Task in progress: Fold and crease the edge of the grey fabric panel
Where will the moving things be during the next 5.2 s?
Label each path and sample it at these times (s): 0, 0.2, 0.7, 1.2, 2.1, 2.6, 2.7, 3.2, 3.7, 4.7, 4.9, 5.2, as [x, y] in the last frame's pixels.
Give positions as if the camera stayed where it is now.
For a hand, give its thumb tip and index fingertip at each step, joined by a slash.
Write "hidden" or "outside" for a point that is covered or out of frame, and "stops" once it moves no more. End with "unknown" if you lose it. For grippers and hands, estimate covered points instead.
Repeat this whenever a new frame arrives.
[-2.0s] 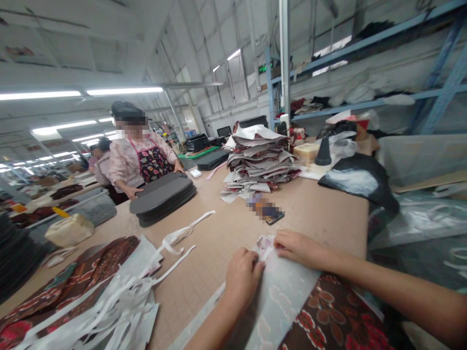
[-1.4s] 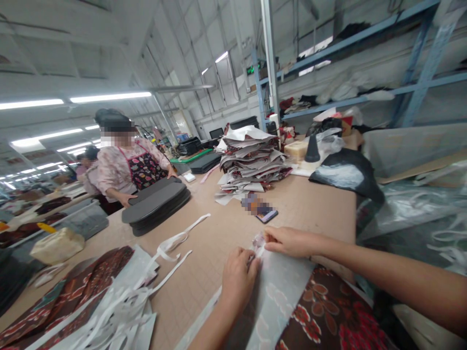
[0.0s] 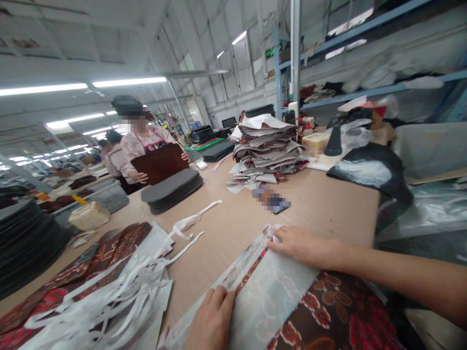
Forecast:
grey-backed floral fabric panel: [276, 292] [268, 302] [249, 325] [241, 346] [234, 348] [234, 331] [235, 325] [230, 326] [233, 328] [236, 316] [236, 326] [237, 336]
left hand: [223, 308]/[237, 298] [211, 327]/[218, 317] [206, 347]/[215, 324] outside outside outside outside outside outside outside outside outside
right hand: [280, 246]/[272, 247] [271, 247]/[271, 252] [250, 296]/[243, 301] [230, 307]/[225, 312] [237, 309]/[226, 321] outside outside outside outside outside outside [213, 327]/[212, 340]

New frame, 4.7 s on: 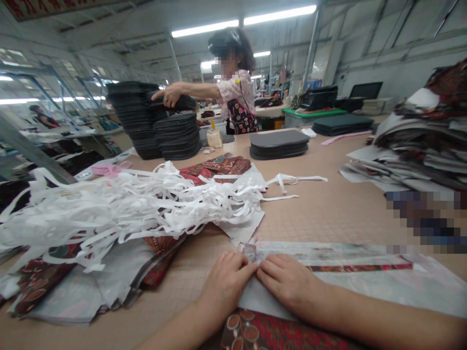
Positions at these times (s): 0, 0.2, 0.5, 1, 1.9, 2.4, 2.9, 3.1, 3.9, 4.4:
grey-backed floral fabric panel: [336, 285] [333, 291] [331, 298] [330, 300] [324, 303] [321, 304] [389, 314] [409, 317] stops
left hand: [249, 271]/[257, 268] [250, 276]/[255, 269] [241, 270]/[251, 271] [247, 273]/[244, 274] [248, 277]/[251, 273] [245, 273]/[253, 267] [312, 266]/[314, 269] [373, 271]/[379, 274] [405, 268]/[412, 264] [381, 268]/[386, 269]
right hand: [265, 283]/[257, 278] [299, 282]/[286, 278] [300, 269]/[295, 275] [275, 276]/[271, 277] [249, 256]/[248, 261] [257, 258]/[256, 261] [420, 267]/[405, 271] [430, 259]/[415, 261] [418, 256]/[412, 258] [410, 253]/[407, 250]

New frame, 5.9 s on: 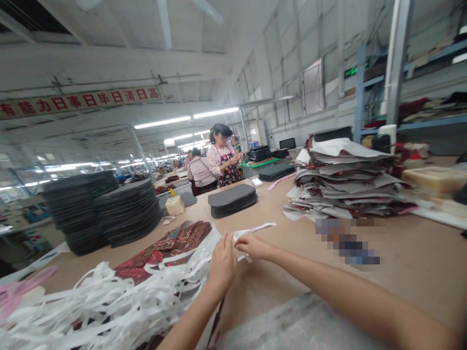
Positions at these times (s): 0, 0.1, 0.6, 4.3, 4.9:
white fabric strip: [239, 238] [242, 241] [258, 207] [287, 338] [300, 331]
left hand: [232, 255]/[234, 236] [233, 248]/[234, 231] [217, 237]/[212, 237] unknown
right hand: [238, 245]/[237, 252] [243, 242]/[243, 249] [320, 189]/[319, 193] [326, 311]/[329, 317] [352, 294]/[347, 296]

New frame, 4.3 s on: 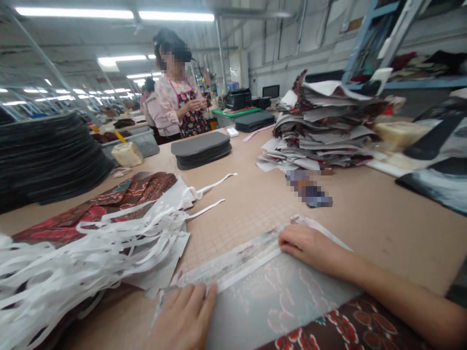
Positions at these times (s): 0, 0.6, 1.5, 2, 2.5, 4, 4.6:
grey-backed floral fabric panel: [274, 297] [274, 297] [274, 297] [300, 281] [313, 277] [300, 287] [269, 299]
white fabric strip: [247, 264] [261, 258] [260, 259] [256, 264] [266, 256] hidden hidden
right hand: [283, 245]/[284, 249] [307, 231]/[302, 232] [308, 230]/[303, 232] [317, 243]/[307, 248] [328, 234]/[328, 239] [312, 244]/[300, 241] [254, 257]/[254, 262]

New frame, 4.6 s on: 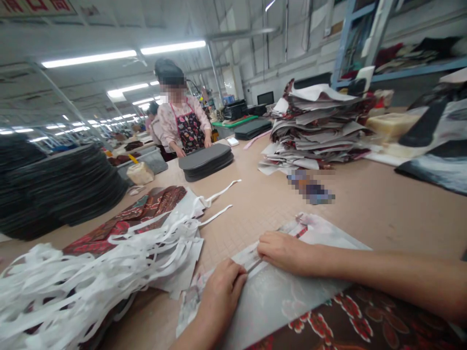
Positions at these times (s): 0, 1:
grey-backed floral fabric panel: [281, 290] [270, 304]
left hand: [243, 275]/[246, 279] [213, 309]/[220, 306]
right hand: [264, 254]/[265, 260] [254, 275]/[249, 279]

